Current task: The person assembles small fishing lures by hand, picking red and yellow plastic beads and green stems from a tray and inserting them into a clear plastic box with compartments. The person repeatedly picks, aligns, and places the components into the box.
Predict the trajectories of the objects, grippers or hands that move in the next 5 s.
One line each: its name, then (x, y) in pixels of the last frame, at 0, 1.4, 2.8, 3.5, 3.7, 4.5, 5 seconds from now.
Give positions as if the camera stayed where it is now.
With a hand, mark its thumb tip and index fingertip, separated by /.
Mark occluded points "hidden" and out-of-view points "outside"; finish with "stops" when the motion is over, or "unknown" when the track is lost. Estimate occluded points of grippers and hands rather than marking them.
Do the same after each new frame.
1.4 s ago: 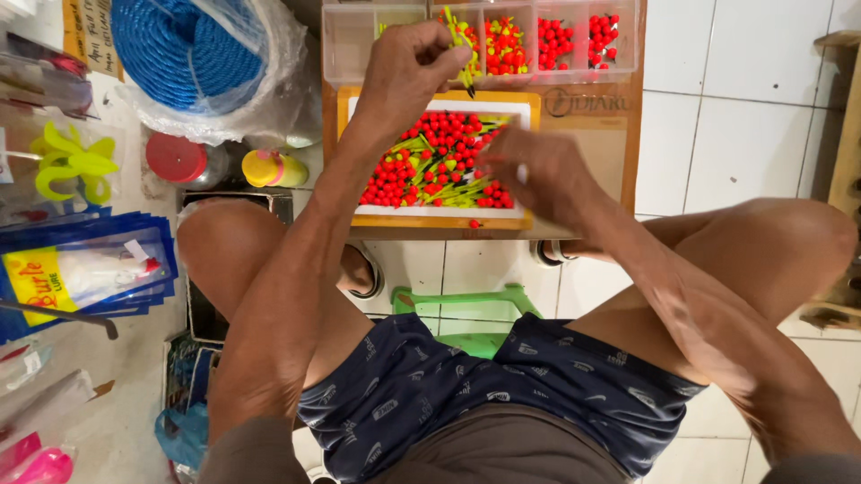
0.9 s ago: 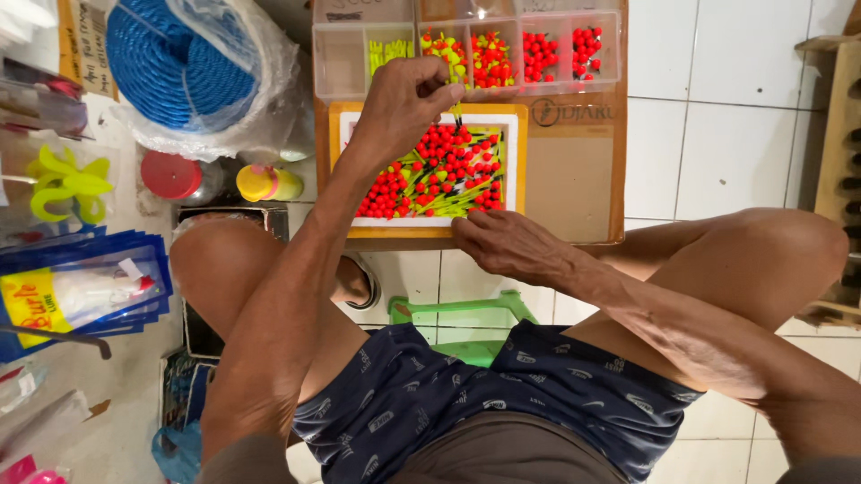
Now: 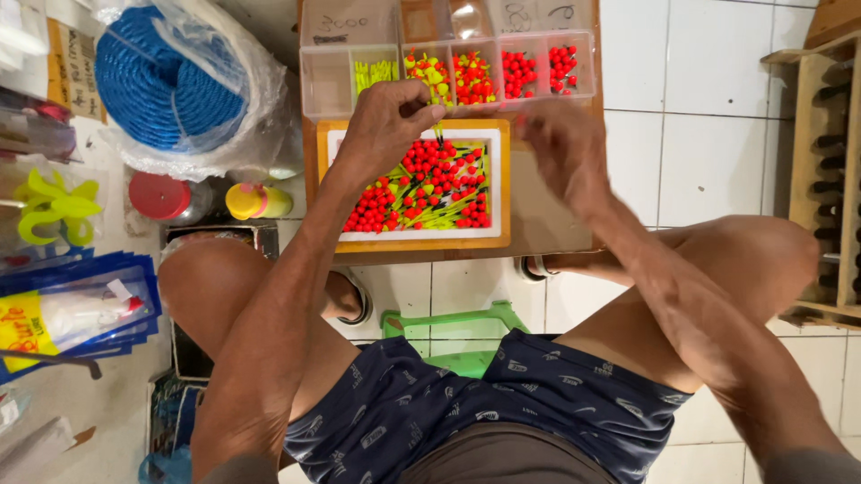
yellow-green stem with black tip: (439, 124) (452, 103) (468, 122) (490, 111) stops
left hand: (440, 109)/(416, 125) (457, 116)/(454, 107) (469, 129)/(472, 99) (380, 66)/(358, 34) (366, 46)/(368, 26) (371, 89)/(363, 83) (381, 82)/(388, 75)
right hand: (528, 121)/(521, 118) (452, 141)/(454, 124) (459, 147)/(464, 130) (480, 127)/(486, 118) (478, 124)/(485, 112) (479, 124)/(480, 116) (476, 125)/(477, 115)

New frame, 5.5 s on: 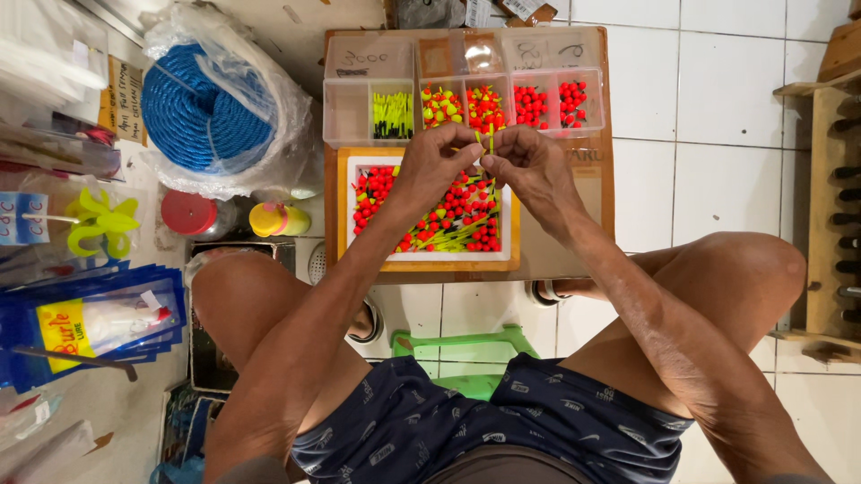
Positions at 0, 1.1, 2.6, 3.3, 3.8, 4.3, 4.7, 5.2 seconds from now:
yellow-green stem with black tip: (491, 142) (498, 138) (478, 144) (459, 103) (468, 118) (473, 124) (427, 70) hidden
left hand: (484, 146)/(486, 138) (393, 100)/(397, 75) (475, 125)/(485, 120) (463, 110)/(464, 91) (475, 131)/(473, 114) (477, 130)/(484, 113) (433, 84)/(429, 64) (387, 105)/(386, 86)
right hand: (480, 160)/(485, 145) (490, 150)/(487, 153) (493, 140)/(481, 150) (498, 142)/(485, 146) (495, 144)/(481, 150) (492, 143)/(481, 149) (495, 145)/(482, 149) (500, 145)/(487, 149)

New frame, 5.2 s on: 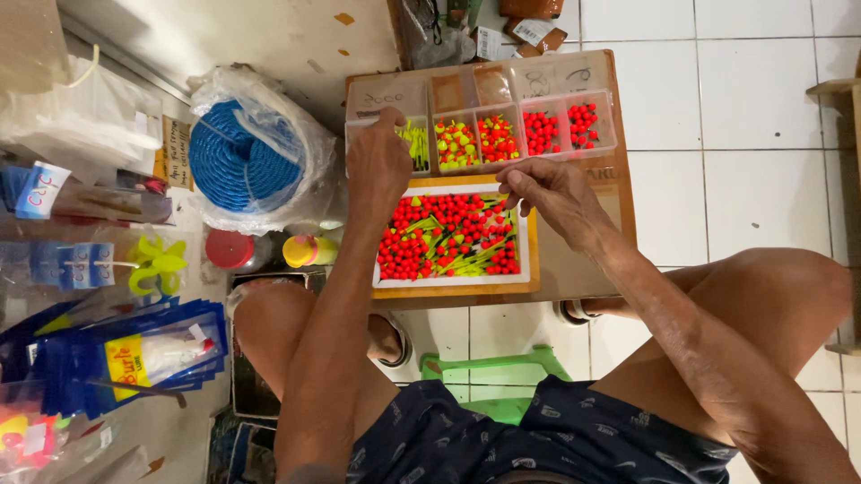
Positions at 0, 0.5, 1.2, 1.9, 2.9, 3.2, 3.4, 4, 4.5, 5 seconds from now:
yellow-green stem with black tip: hidden hidden hidden (493, 181) (493, 192) (442, 146) (419, 128) hidden hidden hidden
yellow-green stem with black tip: hidden hidden hidden (500, 185) (501, 182) (521, 171) (520, 166) (524, 169) (525, 168) (502, 184)
left hand: (402, 141)/(401, 124) (403, 140)/(410, 130) (453, 188)/(455, 188) (496, 177)/(500, 161) (502, 179)/(508, 158) (438, 137)/(455, 112) (418, 125)/(428, 96) (403, 143)/(410, 122) (394, 138)/(409, 111) (506, 173)/(517, 157)
right hand: (509, 172)/(497, 176) (497, 228)/(499, 235) (495, 230)/(498, 229) (502, 189)/(496, 191) (500, 188)/(497, 189) (519, 167)/(517, 181) (519, 167)/(516, 179) (525, 165)/(519, 176) (523, 168)/(520, 179) (505, 187)/(500, 193)

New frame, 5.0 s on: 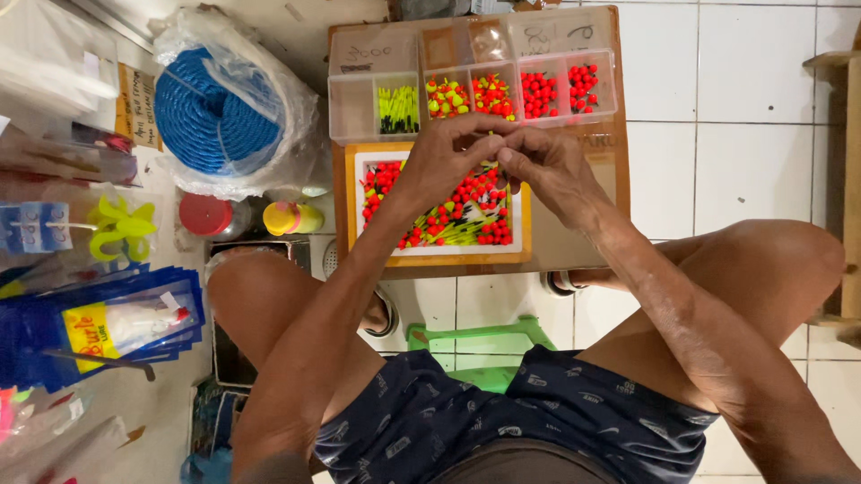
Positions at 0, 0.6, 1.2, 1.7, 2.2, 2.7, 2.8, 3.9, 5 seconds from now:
yellow-green stem with black tip: (498, 148) (432, 75) (410, 62) (398, 61) hidden hidden hidden hidden hidden
left hand: (503, 136)/(516, 118) (428, 77)/(436, 72) (407, 59)/(414, 41) (393, 58)/(400, 37) (378, 99)/(394, 74) (403, 96)/(402, 78) (402, 97)/(403, 83) (429, 214)/(438, 205) (430, 199)/(460, 190)
right hand: (502, 152)/(495, 159) (509, 133)/(498, 147) (516, 130)/(505, 142) (510, 137)/(502, 147) (500, 153)/(498, 166) (478, 186)/(482, 173) (476, 187)/(481, 179) (476, 197)/(473, 194) (557, 95)/(547, 85)

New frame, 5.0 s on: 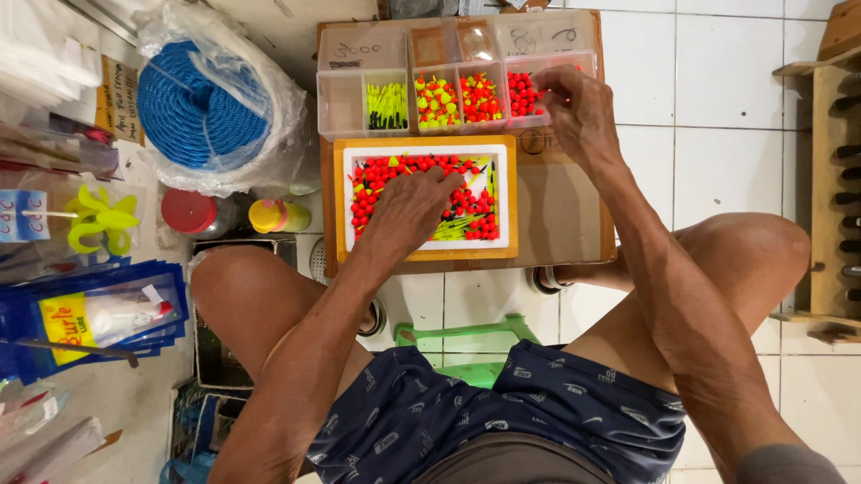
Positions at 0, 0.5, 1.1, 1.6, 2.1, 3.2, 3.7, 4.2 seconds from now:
small red bead float: hidden hidden (457, 157) (504, 116) (544, 87) hidden hidden hidden
yellow and red float: hidden hidden (448, 172) (451, 169) (457, 170) (448, 169) (500, 111) (564, 105)
left hand: (420, 194)/(449, 185) (445, 210)/(452, 197) (443, 169)/(455, 140) (443, 169)/(458, 146) (455, 169)/(460, 154) (446, 152)/(441, 148) (428, 132)/(436, 120) (437, 143)/(450, 136)
right hand: (544, 94)/(534, 83) (484, 171)/(478, 165) (475, 163)/(463, 157) (510, 122)/(503, 114) (553, 92)/(544, 83) (454, 182)/(449, 170) (503, 122)/(491, 127) (552, 120)/(546, 120)

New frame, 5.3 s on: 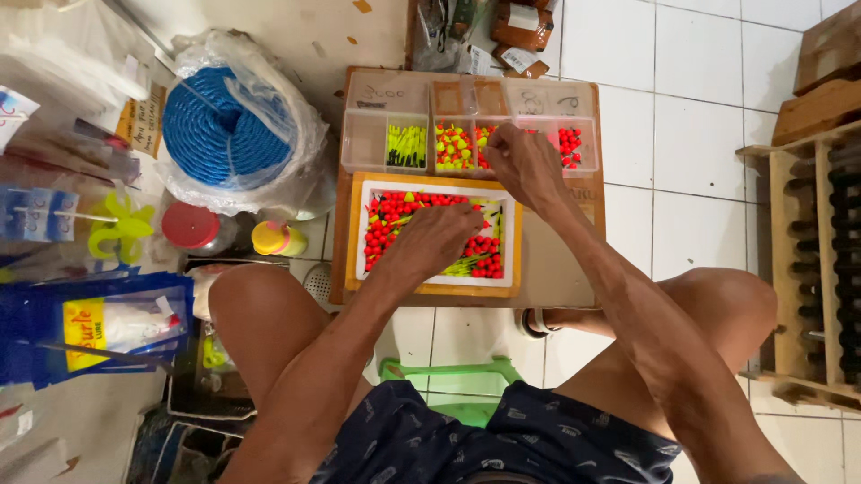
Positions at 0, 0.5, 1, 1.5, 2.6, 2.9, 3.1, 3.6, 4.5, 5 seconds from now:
yellow and red float: hidden hidden hidden hidden (410, 198) (410, 198) (410, 198) (415, 201) (453, 197) (479, 196)
left hand: (466, 235)/(470, 237) (463, 231)/(465, 234) (456, 231)/(460, 231) (439, 219)/(448, 223) (402, 193)/(423, 183) (390, 187)/(411, 175) (389, 192)/(408, 179) (409, 217)/(413, 204) (448, 205)/(462, 188) (467, 204)/(460, 192)
right hand: (486, 154)/(494, 152) (474, 143)/(479, 137) (466, 153)/(462, 151) (471, 162)/(467, 157) (453, 245)/(452, 241) (463, 242)/(463, 242) (468, 240)/(466, 241) (469, 244)/(466, 240) (463, 231)/(459, 228) (479, 195)/(474, 191)

